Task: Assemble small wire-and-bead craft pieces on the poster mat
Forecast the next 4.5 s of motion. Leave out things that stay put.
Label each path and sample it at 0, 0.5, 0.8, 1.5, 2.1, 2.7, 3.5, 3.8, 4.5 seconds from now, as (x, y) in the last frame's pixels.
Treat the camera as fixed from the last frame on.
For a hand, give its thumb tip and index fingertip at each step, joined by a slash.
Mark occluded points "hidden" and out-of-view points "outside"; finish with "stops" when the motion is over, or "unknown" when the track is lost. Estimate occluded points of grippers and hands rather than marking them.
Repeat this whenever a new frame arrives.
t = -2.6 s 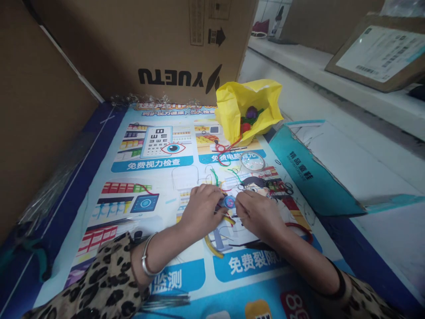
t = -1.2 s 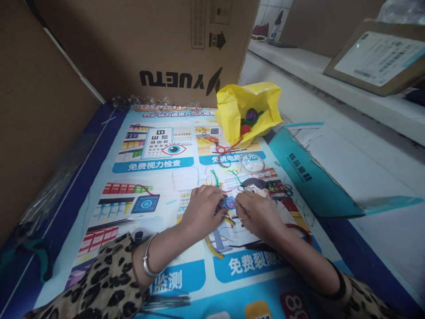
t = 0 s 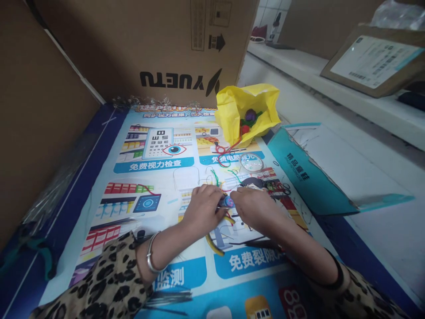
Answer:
left hand: (227, 208)/(226, 200) (228, 208)/(228, 197) (228, 207)/(229, 199) (230, 204)/(228, 192) (229, 204)/(229, 197) (219, 194)/(223, 196) stops
right hand: (240, 201)/(237, 204) (238, 198)/(237, 200) (239, 198)/(241, 206) (238, 196)/(241, 202) (237, 201)/(239, 208) (242, 190)/(235, 201) (239, 193)/(234, 206) stops

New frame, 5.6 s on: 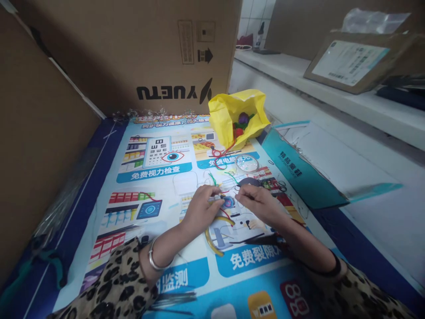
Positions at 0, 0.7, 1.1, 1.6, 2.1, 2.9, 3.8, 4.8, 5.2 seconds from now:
thin silver craft wire: (229, 190) (229, 192) (229, 192) (229, 192) (230, 194) (230, 196) (229, 191) (190, 177) (174, 178)
small blue and purple spool: (228, 202) (226, 202) (226, 202) (226, 202) (226, 202) hidden (228, 203) (219, 216) hidden
left hand: (222, 200)/(222, 194) (225, 209)/(227, 197) stops
right hand: (237, 196)/(244, 204) (237, 200)/(242, 204) (235, 200)/(241, 205) (236, 200)/(242, 205) (236, 199)/(243, 204) (234, 199)/(242, 206) (236, 193)/(241, 201) (207, 169)/(207, 167) (200, 168)/(200, 168)

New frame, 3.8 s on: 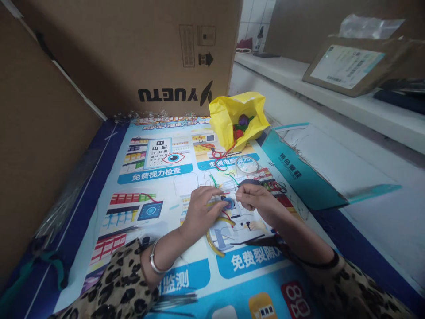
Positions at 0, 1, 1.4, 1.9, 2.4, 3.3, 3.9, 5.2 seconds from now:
thin silver craft wire: (230, 192) (191, 178) (175, 180) (187, 184) (186, 184) (186, 184) (193, 181) (196, 188)
left hand: (226, 202)/(224, 193) (177, 168)/(177, 171) (151, 159)/(161, 159) (167, 167)/(174, 172) (173, 170)/(179, 174) (175, 172)/(181, 176) (176, 172)/(181, 172) (194, 190)/(194, 194)
right hand: (237, 194)/(242, 202) (208, 170)/(208, 169) (201, 170)/(201, 169) (201, 175)/(201, 177) (204, 173)/(199, 178) (204, 172)/(197, 179) (208, 170)/(203, 174) (203, 188)/(193, 184)

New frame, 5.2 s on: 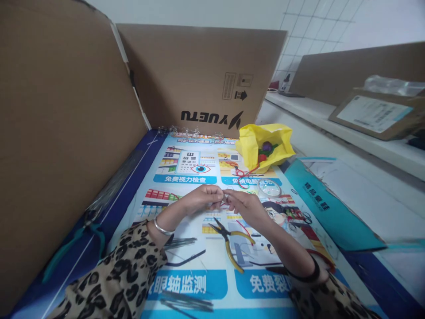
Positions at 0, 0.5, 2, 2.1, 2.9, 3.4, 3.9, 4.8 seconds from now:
thin silver craft wire: (224, 197) (224, 192) (219, 192) (218, 192) (215, 188) (222, 191) (224, 193) (228, 197)
yellow-handled needle-nose pliers: (228, 236) (228, 236) (223, 233) (223, 233) (234, 209) (241, 206) (243, 209) (243, 213)
left hand: (224, 197)/(222, 202) (222, 193)/(221, 195) (216, 187)/(220, 187) (216, 186)/(220, 187) (215, 185)/(218, 186) (221, 192)/(226, 194) (223, 193)/(227, 196) (226, 196)/(236, 200)
right hand: (230, 198)/(221, 193) (233, 194)/(225, 190) (236, 251)/(225, 230) (235, 252)/(225, 229) (230, 216)/(231, 205) (236, 211)/(237, 201) (241, 212)/(236, 205) (248, 210)/(239, 225)

